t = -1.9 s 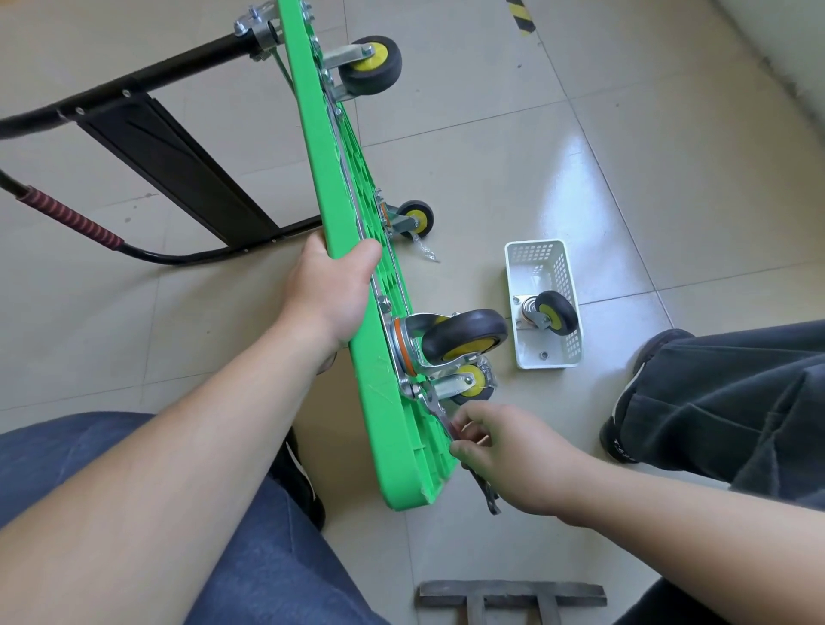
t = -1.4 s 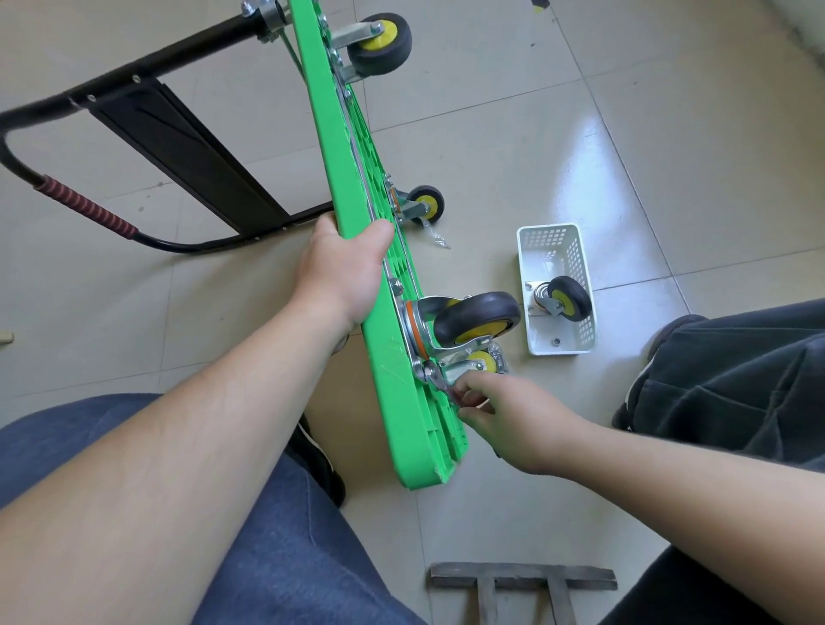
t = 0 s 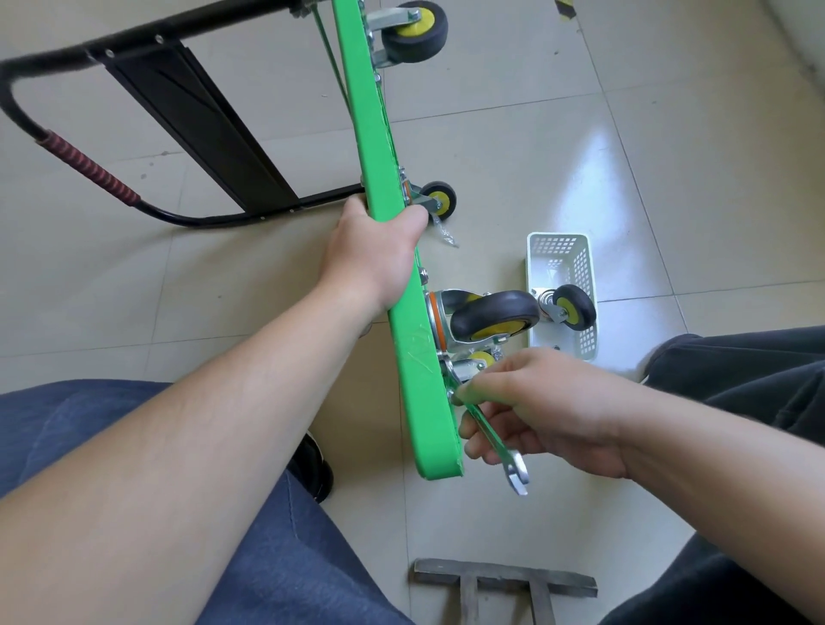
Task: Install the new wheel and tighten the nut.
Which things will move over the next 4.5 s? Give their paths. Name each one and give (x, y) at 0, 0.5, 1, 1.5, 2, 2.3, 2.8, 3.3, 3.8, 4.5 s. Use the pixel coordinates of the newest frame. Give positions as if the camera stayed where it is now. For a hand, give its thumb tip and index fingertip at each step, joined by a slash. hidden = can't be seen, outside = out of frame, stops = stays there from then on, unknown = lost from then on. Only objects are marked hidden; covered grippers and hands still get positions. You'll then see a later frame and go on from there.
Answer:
silver open-end wrench: (485, 427) (484, 434) (473, 414) (485, 452) (477, 401) (493, 453) (477, 427) (468, 397) (471, 429) (484, 410)
right hand: (463, 401)/(465, 416) (474, 430)/(473, 423) (466, 408)/(460, 401) (470, 426)/(472, 438) (448, 382)/(446, 390) (468, 432)/(469, 437) (465, 420)/(465, 414) (461, 401)/(454, 391) (459, 414)/(455, 423) (453, 388)/(450, 394)

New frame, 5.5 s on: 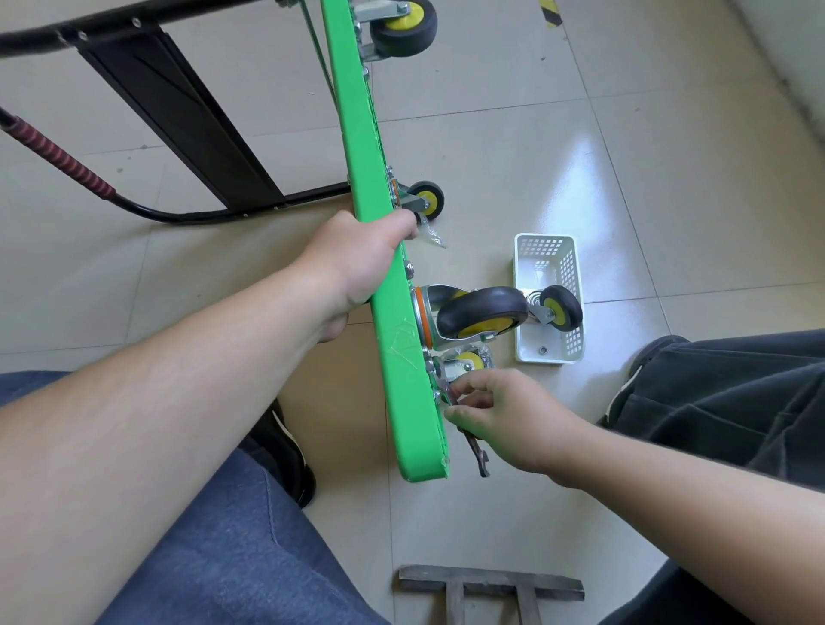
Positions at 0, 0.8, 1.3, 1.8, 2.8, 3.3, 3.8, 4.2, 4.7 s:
silver open-end wrench: (459, 420) (460, 408) (467, 441) (471, 459) (453, 404) (448, 386) (455, 418) (474, 433) (482, 415)
left hand: (428, 217)/(410, 229) (405, 221)/(405, 233) (404, 220)/(398, 234) (414, 222)/(413, 239) (409, 223)/(397, 232) (411, 223)/(397, 233) (411, 226)/(400, 234) (413, 226)/(402, 234) (407, 225)/(393, 236)
right hand: (444, 407)/(444, 407) (448, 400)/(467, 414) (444, 403)/(450, 432) (445, 422)/(454, 447) (442, 397)/(448, 397) (443, 381)/(440, 378) (445, 402)/(458, 420) (455, 392)/(464, 422) (442, 386)/(443, 405)

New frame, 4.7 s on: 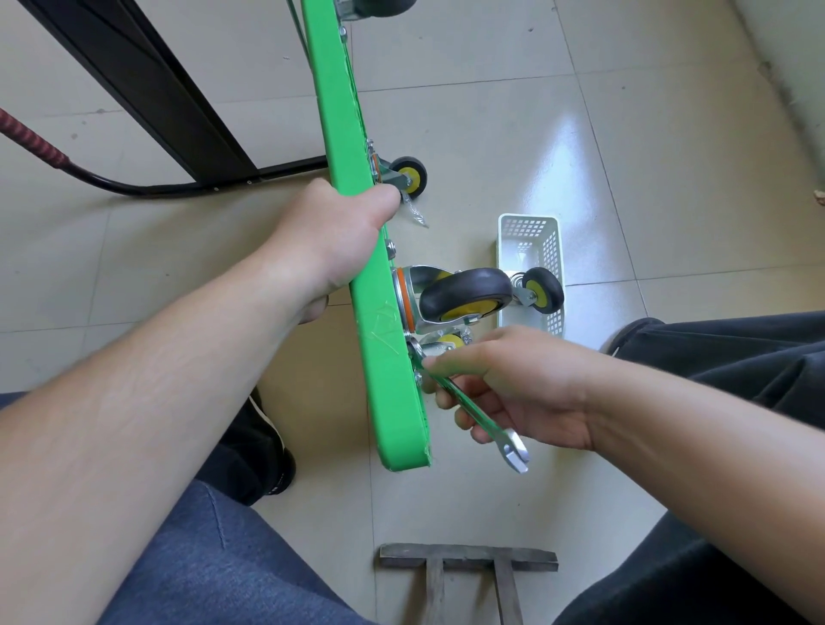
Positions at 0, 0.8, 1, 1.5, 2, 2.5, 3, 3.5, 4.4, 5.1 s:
silver open-end wrench: (464, 401) (464, 422) (453, 411) (434, 366) (431, 380) (448, 417) (447, 406) (468, 433) (432, 370) (434, 384)
right hand: (424, 372)/(425, 391) (444, 398)/(450, 404) (438, 394)/(441, 399) (431, 372)/(427, 365) (423, 376)/(420, 373) (429, 387)/(445, 414) (420, 379)/(423, 388) (438, 406)/(443, 417) (431, 377)/(421, 366) (428, 382)/(423, 383)

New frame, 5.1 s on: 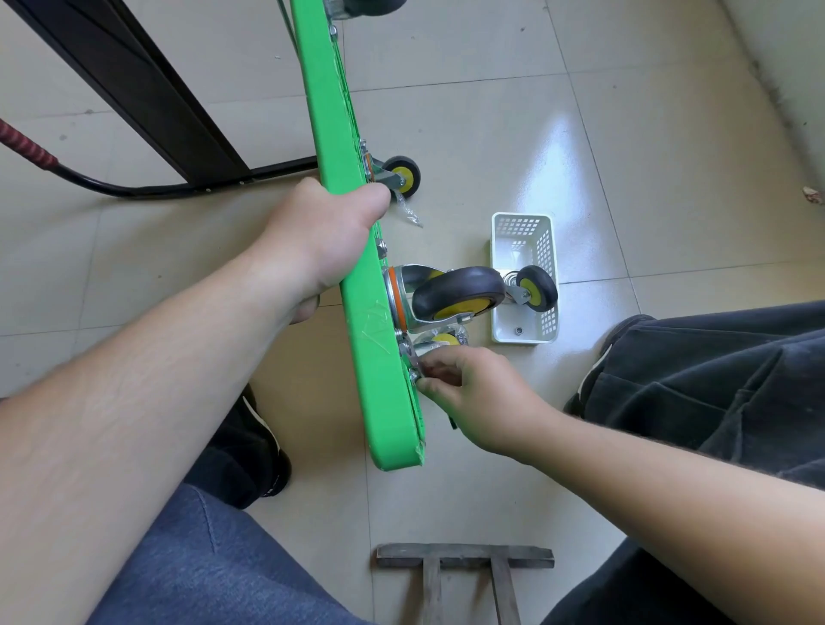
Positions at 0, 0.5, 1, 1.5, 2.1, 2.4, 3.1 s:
silver open-end wrench: (428, 383) (442, 414) (441, 417) (492, 401) (541, 333) (547, 325) (553, 323)
right hand: (422, 381)/(416, 382) (426, 387)/(441, 412) (425, 391)/(437, 415) (476, 384)/(480, 391) (542, 341)/(538, 338) (549, 327)/(543, 327) (554, 314)/(557, 318)

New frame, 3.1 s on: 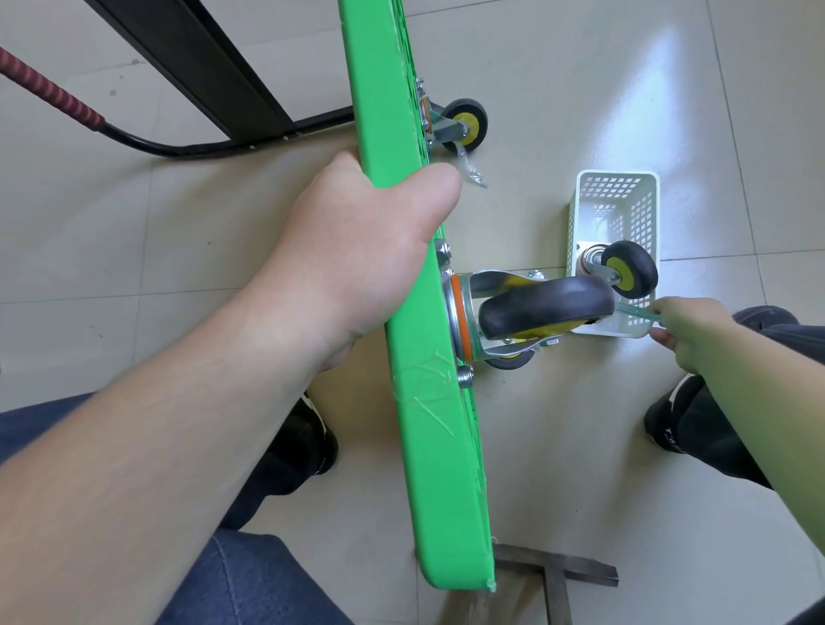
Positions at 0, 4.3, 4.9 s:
green platform trolley: (384, 93) (374, 84) (366, 62)
silver open-end wrench: (648, 316) (628, 321) (628, 321)
left hand: (444, 188)/(429, 193) (445, 182)/(411, 202) (451, 171)/(431, 189)
right hand: (652, 305)/(654, 310) (608, 314)/(604, 312) (702, 304)/(692, 305)

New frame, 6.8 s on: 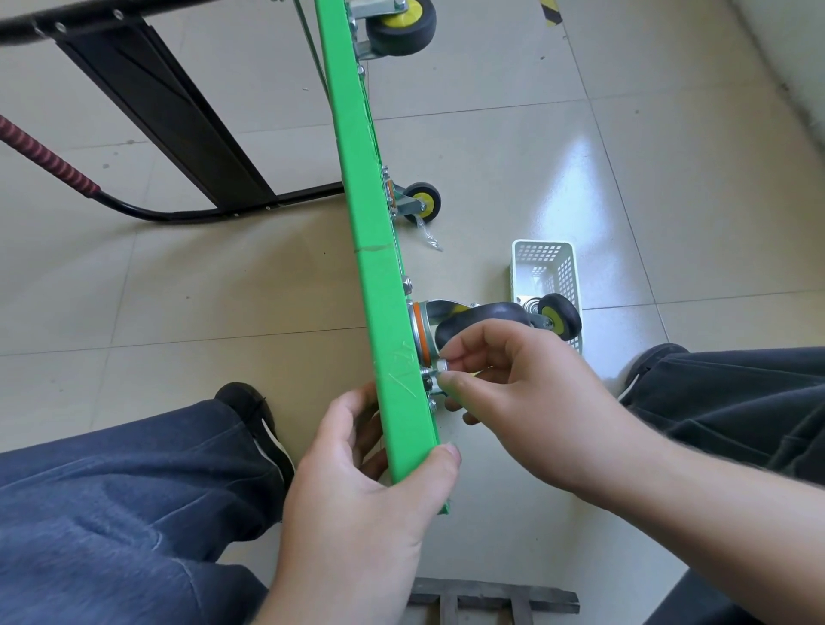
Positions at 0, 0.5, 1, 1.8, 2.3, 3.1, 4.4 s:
green platform trolley: (362, 170) (360, 172) (359, 173) (362, 174) (360, 177) (358, 189) (358, 195)
left hand: (457, 473)/(420, 397) (460, 469)/(432, 395) (465, 467)/(438, 402) (457, 468)/(436, 393) (461, 467)/(437, 391) (459, 457)/(437, 400) (451, 456)/(436, 395)
right hand: (442, 374)/(444, 366) (431, 373)/(434, 371) (428, 347)/(442, 405) (436, 377)/(438, 380) (453, 360)/(454, 369) (451, 354)/(456, 374) (434, 371)/(431, 373)

